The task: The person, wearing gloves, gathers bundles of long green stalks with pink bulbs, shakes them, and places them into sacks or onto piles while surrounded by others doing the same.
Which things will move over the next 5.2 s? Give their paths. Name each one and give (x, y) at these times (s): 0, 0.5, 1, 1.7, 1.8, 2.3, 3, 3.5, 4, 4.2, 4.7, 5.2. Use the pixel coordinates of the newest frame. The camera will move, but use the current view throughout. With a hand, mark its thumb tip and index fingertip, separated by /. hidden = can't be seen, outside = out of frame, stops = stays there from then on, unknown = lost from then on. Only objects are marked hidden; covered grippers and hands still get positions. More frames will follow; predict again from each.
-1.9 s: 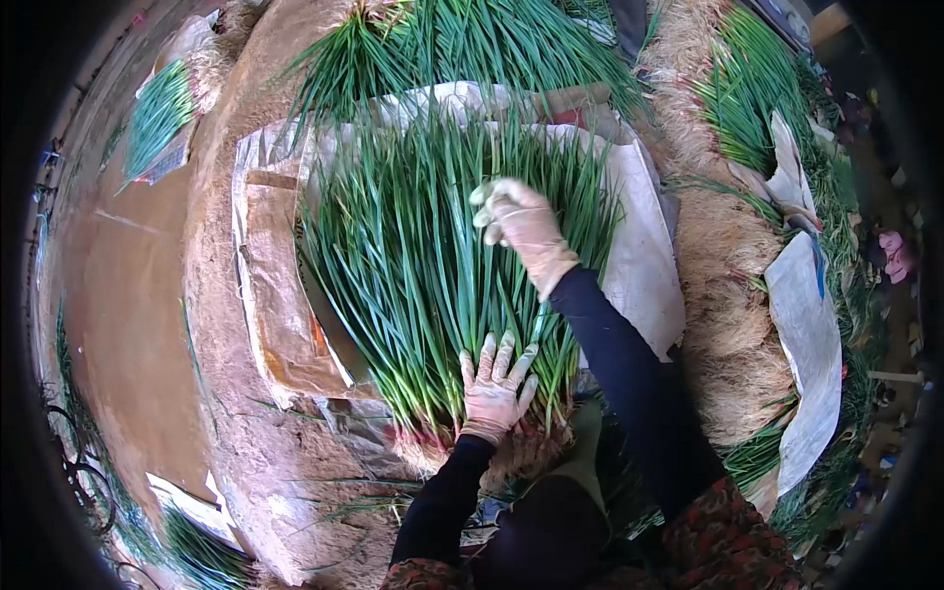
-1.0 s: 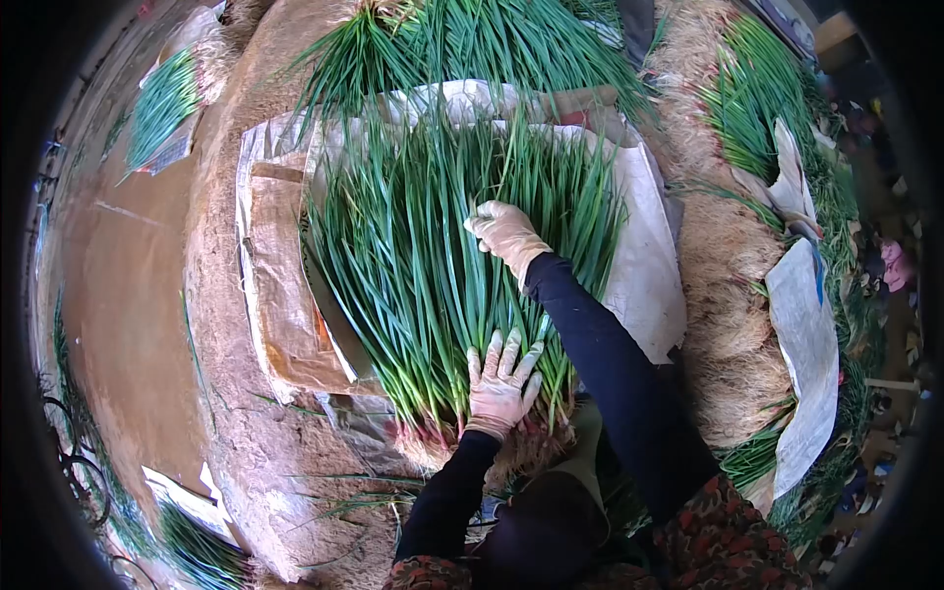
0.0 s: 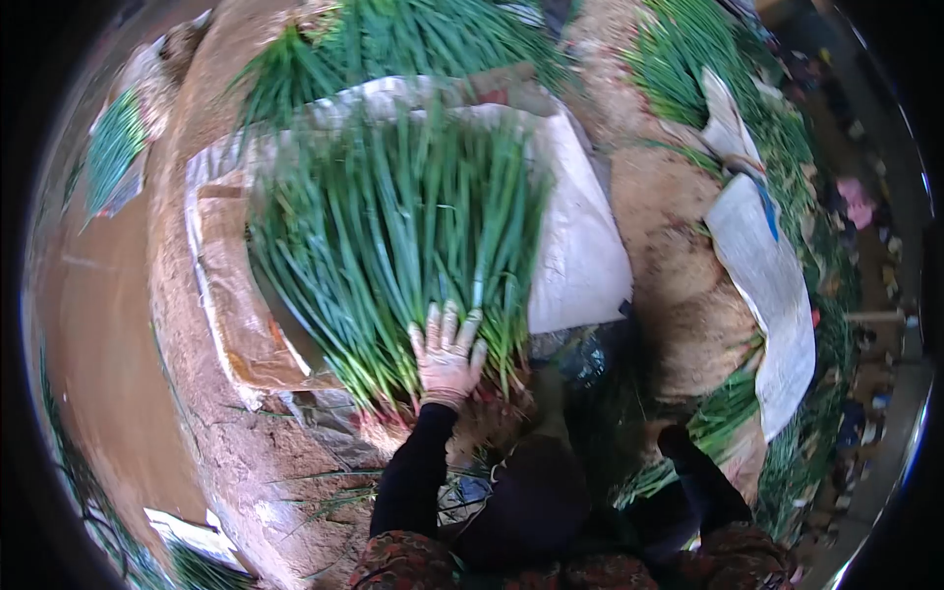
large bundle of green onions: (401, 265) (401, 265) (410, 275) (443, 438) (457, 430) (387, 428) (295, 443) (299, 435) (313, 455) (313, 452) (295, 463) (243, 360)
white sack with green label and bear print: (575, 236) (575, 236) (578, 240) (405, 274) (397, 268) (377, 349) (174, 464) (175, 459) (173, 453) (171, 446) (150, 453) (111, 336)
left hand: (484, 343)/(475, 312) (332, 397)/(312, 388) (308, 353)/(308, 357) (459, 384)/(455, 376) (452, 370)/(445, 373) (301, 435)/(305, 413) (208, 488)/(208, 472) (204, 484)/(193, 467) (202, 494)/(197, 481) (204, 486)/(198, 477) (181, 471)/(177, 462) (130, 373)/(133, 369)
right hand: (623, 422)/(614, 415) (609, 306)/(606, 308) (614, 288)/(606, 296) (450, 427)/(455, 418) (452, 418)/(453, 409) (718, 466)/(715, 464) (650, 541)/(638, 538) (550, 498)/(543, 489) (342, 454)/(345, 455) (321, 454)/(327, 457) (313, 459)/(326, 448) (273, 457)/(281, 447)

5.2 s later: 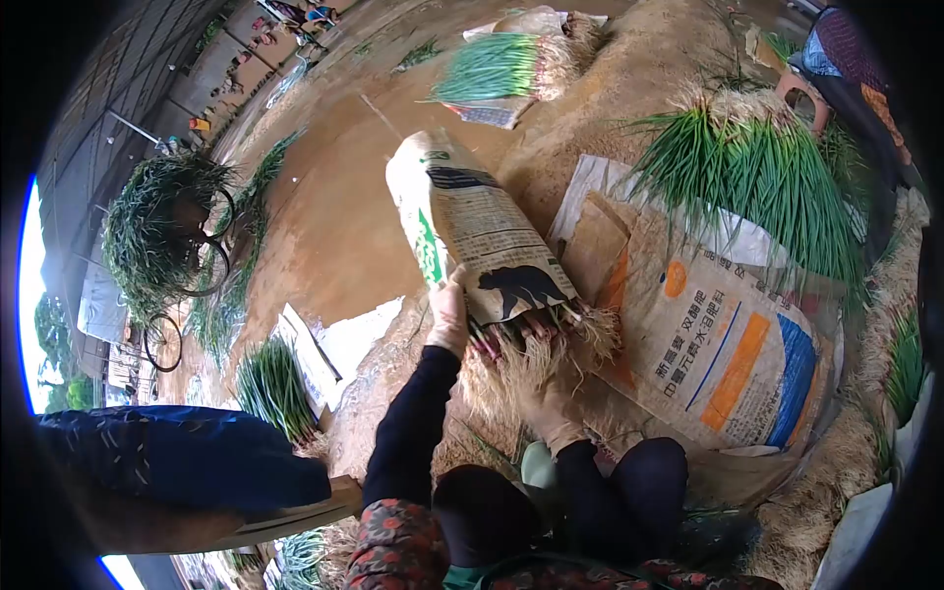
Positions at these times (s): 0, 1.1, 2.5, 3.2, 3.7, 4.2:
large bundle of green onions: (528, 332) (546, 333) (439, 331) (325, 398) (311, 398) (309, 363)
white sack with green label and bear print: (472, 233) (499, 223) (417, 255) (308, 336) (300, 351) (325, 320)
white sack with blue lettering: (307, 358) (307, 358) (295, 344) (284, 384) (282, 399) hidden
left hand: (460, 268)/(459, 265) (462, 288)/(479, 286) (306, 368)/(305, 370) (278, 425)/(279, 429) (278, 424)/(278, 429) (311, 379)/(313, 384)
right hand: (517, 420)/(523, 417) (446, 282)/(476, 290) (393, 274)/(402, 273) (277, 359)/(284, 358) (286, 376)/(281, 375) (442, 319)/(448, 320)

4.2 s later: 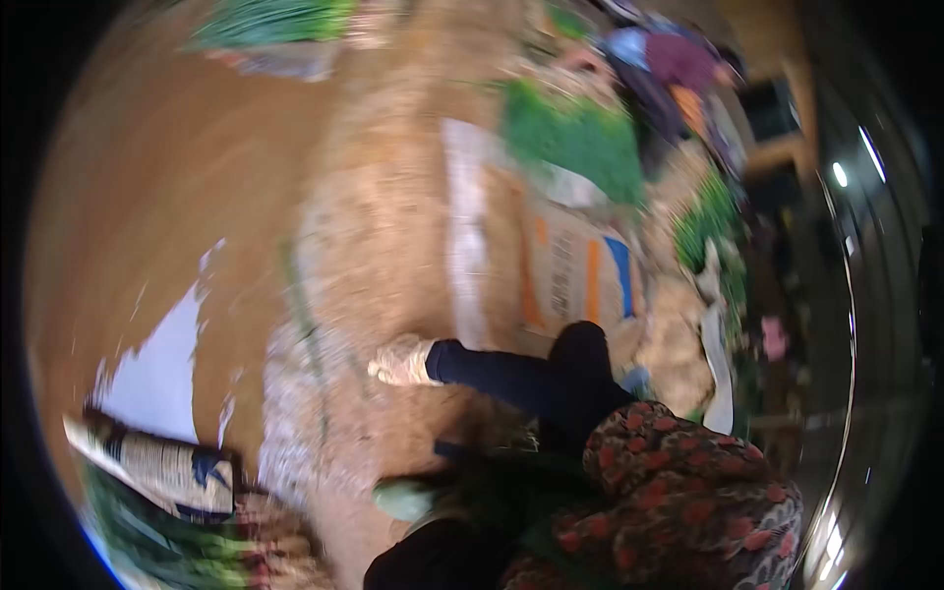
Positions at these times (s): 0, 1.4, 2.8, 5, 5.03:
white sack with blue patch: (717, 361) (756, 394) (725, 340) (699, 379) (699, 379)
tan sack with red print: hidden (721, 476) (721, 476) (694, 479) (696, 478)
left hand: (238, 564)/(234, 563) (699, 333)/(684, 324) (550, 310)/(539, 291) (695, 369)/(695, 354) (695, 369)/(695, 354)
right hand: (386, 367)/(385, 364) (723, 391)/(721, 390) (676, 372)/(673, 363) (708, 515)/(704, 515) (708, 515)/(704, 515)

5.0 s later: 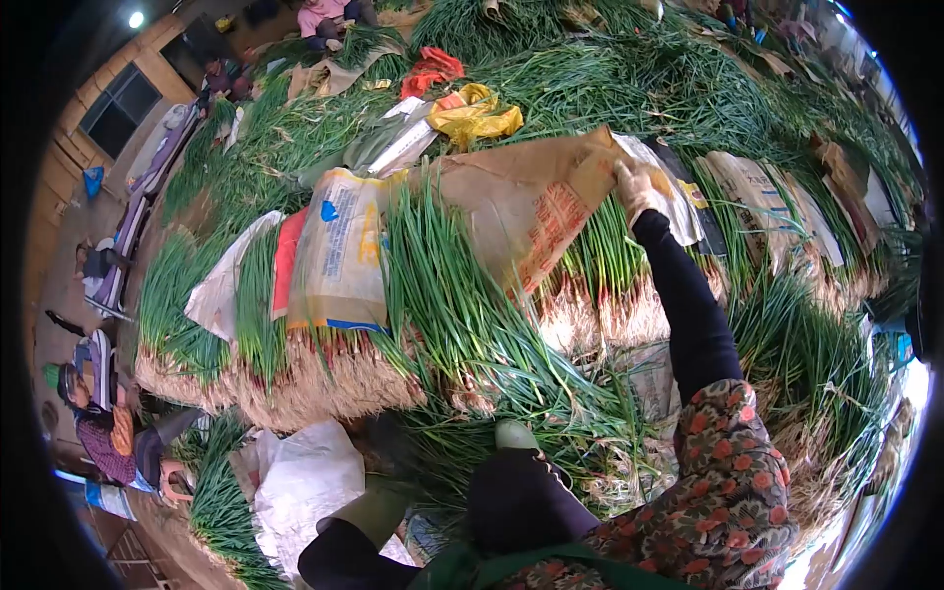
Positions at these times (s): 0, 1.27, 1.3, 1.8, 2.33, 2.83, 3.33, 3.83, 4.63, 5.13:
tan sack with red print: (528, 201) (376, 301) (359, 302) (220, 506) (306, 540) (307, 486) stops
thick bunch of green onions: (450, 302) (450, 302) (450, 302) (450, 302) (450, 302) (450, 302) (450, 302) (450, 302) (457, 305) (485, 282)
left hand: outside/(304, 582) (250, 427)/(250, 419) (240, 435)/(234, 426) outside outside outside (261, 531)/(257, 514) (423, 420)/(435, 414) (456, 372)/(445, 380) (515, 326)/(524, 323)
right hand: (617, 160)/(617, 160) (488, 374)/(485, 358) (494, 368)/(494, 353) (264, 524)/(261, 523) (353, 490)/(340, 486) (524, 364)/(524, 350) (573, 443)/(572, 421) (564, 368)/(568, 364) (501, 342)/(517, 328) (548, 289)/(547, 283)

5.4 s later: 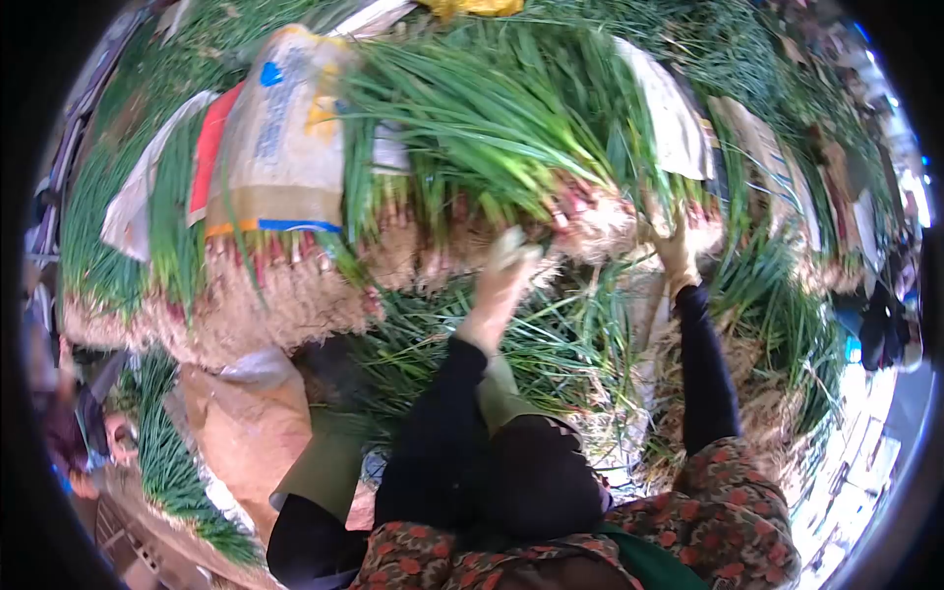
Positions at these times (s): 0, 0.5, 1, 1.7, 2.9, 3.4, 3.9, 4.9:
single green onion stalk: hidden (521, 307) (341, 332) (434, 330) (785, 263) hidden hidden hidden
small handful of green onions: hidden hidden hidden hidden hidden (482, 225) (453, 272) (403, 296)
left hand: (532, 251)/(519, 228) (557, 366)/(558, 354) (374, 362)/(375, 336) (408, 438)/(426, 464) (450, 388)/(454, 369) (451, 361)/(464, 343) (480, 327)/(496, 319) (437, 355)/(456, 342)
right hand: (651, 229)/(680, 201) (550, 349)/(540, 306) (601, 407)/(600, 387) (430, 370)/(435, 371) (758, 346)/(751, 335) (581, 296)/(580, 290) (517, 339)/(511, 327) (489, 352)/(486, 330)

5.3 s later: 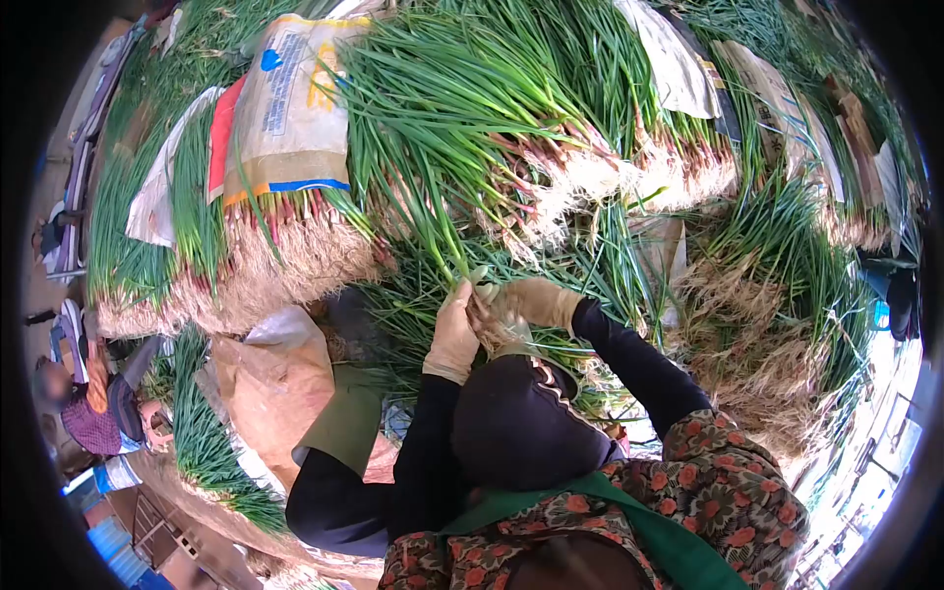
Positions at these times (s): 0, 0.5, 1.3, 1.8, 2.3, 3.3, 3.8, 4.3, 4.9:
small handful of green onions: (435, 236) (403, 240) (402, 236) (425, 236) (430, 249) (414, 258) (409, 259) (434, 253) (437, 251)
left hand: (461, 286)/(481, 276) (437, 288)/(454, 282) (435, 280)/(450, 271) (462, 280)/(470, 282) (458, 290)/(460, 290) (443, 297)/(453, 294) (452, 308)/(448, 296) (469, 310)/(466, 298) (464, 303)/(465, 300)
right hand: (500, 296)/(492, 286) (489, 281)/(493, 275) (505, 220)/(522, 211) (486, 268)/(483, 263) (462, 258)/(464, 261) (482, 262)/(478, 263) (521, 230)/(529, 218) (467, 255)/(464, 260) (473, 281)/(479, 271)

